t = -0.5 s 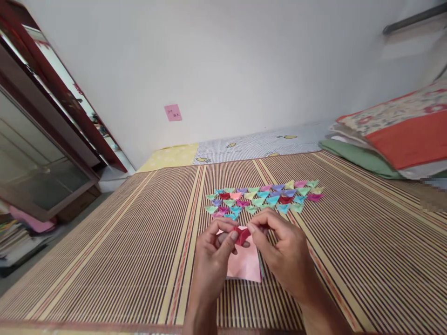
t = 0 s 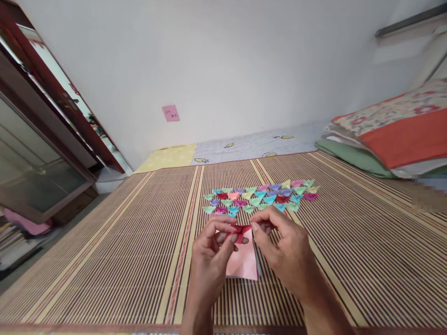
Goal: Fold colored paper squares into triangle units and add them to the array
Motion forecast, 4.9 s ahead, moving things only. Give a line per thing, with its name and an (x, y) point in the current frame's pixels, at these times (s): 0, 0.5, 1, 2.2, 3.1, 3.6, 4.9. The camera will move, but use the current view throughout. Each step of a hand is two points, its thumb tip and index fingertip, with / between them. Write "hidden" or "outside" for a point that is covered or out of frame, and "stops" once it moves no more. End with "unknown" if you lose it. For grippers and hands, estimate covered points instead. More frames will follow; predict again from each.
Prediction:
red folded paper triangle unit: (241, 232) (243, 238) (244, 238) (242, 244) (253, 248) (256, 240) (237, 237)
left hand: (238, 233)/(237, 233) (244, 235)/(243, 235) (240, 230)/(245, 238) (253, 249)/(249, 247) (250, 241)/(247, 245) (247, 231)/(246, 230) (236, 236)/(240, 241)
right hand: (256, 224)/(251, 229) (251, 231)/(244, 236) (252, 226)/(245, 236) (253, 241)/(253, 251) (255, 240)/(258, 251) (258, 232)/(259, 244) (246, 236)/(249, 252)

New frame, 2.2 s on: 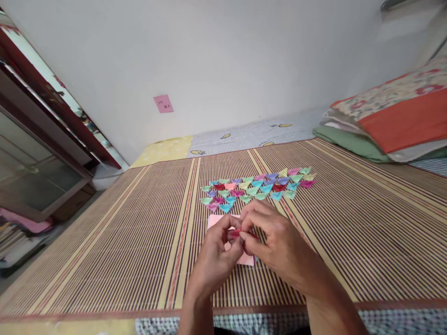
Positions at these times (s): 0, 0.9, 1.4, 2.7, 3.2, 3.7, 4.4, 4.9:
red folded paper triangle unit: (236, 233) (247, 237) (250, 228) (231, 226) stops
left hand: (247, 237)/(244, 236) (244, 229)/(242, 233) (242, 220)/(240, 219) (231, 226)/(235, 230) (231, 227)/(236, 232) (229, 225)/(233, 228) (223, 206)/(244, 209) (213, 205)/(234, 209)
right hand: (248, 229)/(247, 239) (249, 228)/(252, 239) (252, 220)/(253, 232) (241, 225)/(243, 240) (239, 226)/(242, 242) (239, 226)/(242, 242) (242, 221)/(236, 230) (249, 219)/(240, 220)

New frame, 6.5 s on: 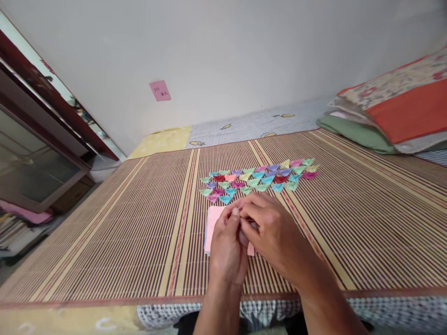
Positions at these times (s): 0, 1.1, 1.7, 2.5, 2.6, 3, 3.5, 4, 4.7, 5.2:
red folded paper triangle unit: hidden (240, 215) (243, 216) (244, 218) (244, 218) (245, 219) (241, 218) (239, 218) (256, 198) (239, 197)
left hand: (243, 207)/(243, 204) (240, 204)/(243, 201) (243, 205)/(245, 200) (248, 204)/(250, 201) (249, 204)/(250, 201) (241, 203)/(244, 201) (224, 195)/(240, 203) (224, 196)/(243, 201) (188, 201)/(194, 198) (187, 202)/(191, 199)
right hand: (242, 213)/(241, 227) (244, 218)/(242, 228) (249, 212)/(243, 218) (251, 211)/(250, 225) (250, 211)/(249, 225) (254, 208)/(249, 217) (257, 206)/(250, 212) (249, 213)/(245, 221) (263, 194)/(260, 199) (238, 194)/(239, 190)

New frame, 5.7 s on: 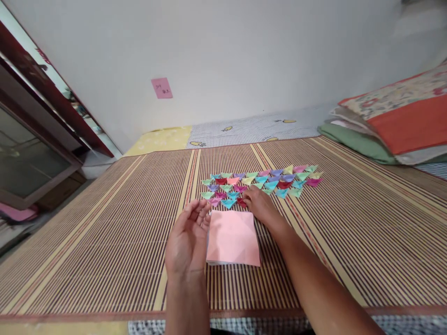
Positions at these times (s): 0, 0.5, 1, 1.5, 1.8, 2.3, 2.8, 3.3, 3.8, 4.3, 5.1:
pink paper square: (233, 237) (233, 237) (233, 237) (233, 237) (233, 237) (233, 237) (233, 237) (233, 237) (233, 237) (228, 237) (232, 208)
left hand: (191, 207)/(197, 202) (187, 206)/(191, 202) (182, 207)/(187, 202) (185, 206)/(188, 203) (187, 206)/(190, 202) (188, 206)/(192, 203) (189, 206)/(192, 203) (181, 208)/(185, 204) (171, 208)/(174, 206) (174, 209)/(177, 204) (213, 203)/(219, 201)
right hand: (246, 198)/(245, 203) (258, 194)/(256, 197) (248, 199)/(250, 193) (252, 200)/(246, 200) (253, 200)/(246, 202) (253, 198)/(246, 201) (253, 198)/(246, 200) (250, 194)/(246, 195) (236, 266)/(225, 246) (236, 260)/(231, 251) (256, 204)/(246, 200)

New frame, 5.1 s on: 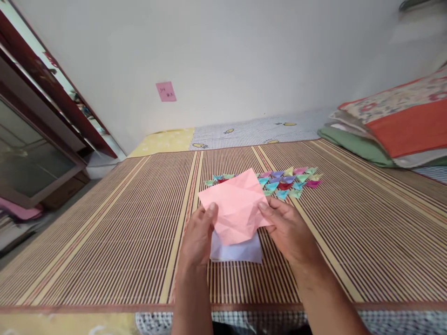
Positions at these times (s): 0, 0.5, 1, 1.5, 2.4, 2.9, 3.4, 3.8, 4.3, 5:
pink paper square: (235, 207) (245, 211) (247, 192) (238, 196) (252, 201) (283, 192) (264, 195) (261, 198) (250, 200) (259, 199)
left hand: (217, 201)/(223, 200) (226, 208)/(225, 215) (218, 205)/(217, 210) (235, 205)/(225, 199) (247, 206)/(238, 202) unknown
right hand: (258, 203)/(249, 199) (263, 202)/(264, 207) (271, 200)/(271, 209) (259, 201)/(263, 186) (265, 199)/(261, 208) (285, 206)/(267, 198) (291, 190)/(288, 188) (278, 194)/(275, 192) (264, 200)/(263, 205) (270, 195)/(261, 200)

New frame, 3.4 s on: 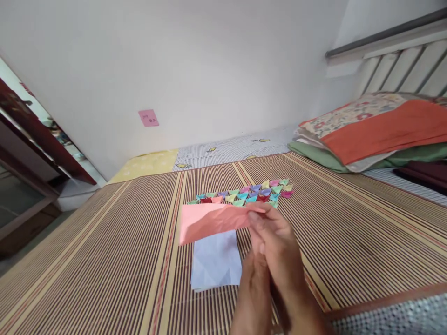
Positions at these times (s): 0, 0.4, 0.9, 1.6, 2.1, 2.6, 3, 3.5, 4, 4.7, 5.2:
pink paper square: (218, 221) (218, 224) (211, 226) (215, 225) (209, 227) (214, 229) (209, 218) (206, 222) (205, 222) (199, 229) (198, 226)
left hand: (272, 247)/(286, 250) (222, 229)/(219, 221) (217, 231)/(214, 227) (222, 230)/(220, 235) (213, 230)/(213, 244) (214, 231)/(215, 246) (207, 229)/(212, 225) (214, 229)/(214, 229) (213, 228)/(214, 229) (217, 230)/(214, 228) (208, 230)/(202, 221)
right hand: (251, 210)/(250, 208) (243, 214)/(242, 211) (231, 221)/(232, 225) (238, 216)/(232, 220) (245, 226)/(227, 214) (241, 236)/(228, 235) (231, 226)/(235, 239) (230, 227)/(238, 242) (231, 226)/(235, 242) (227, 228)/(230, 247) (225, 227)/(227, 235)

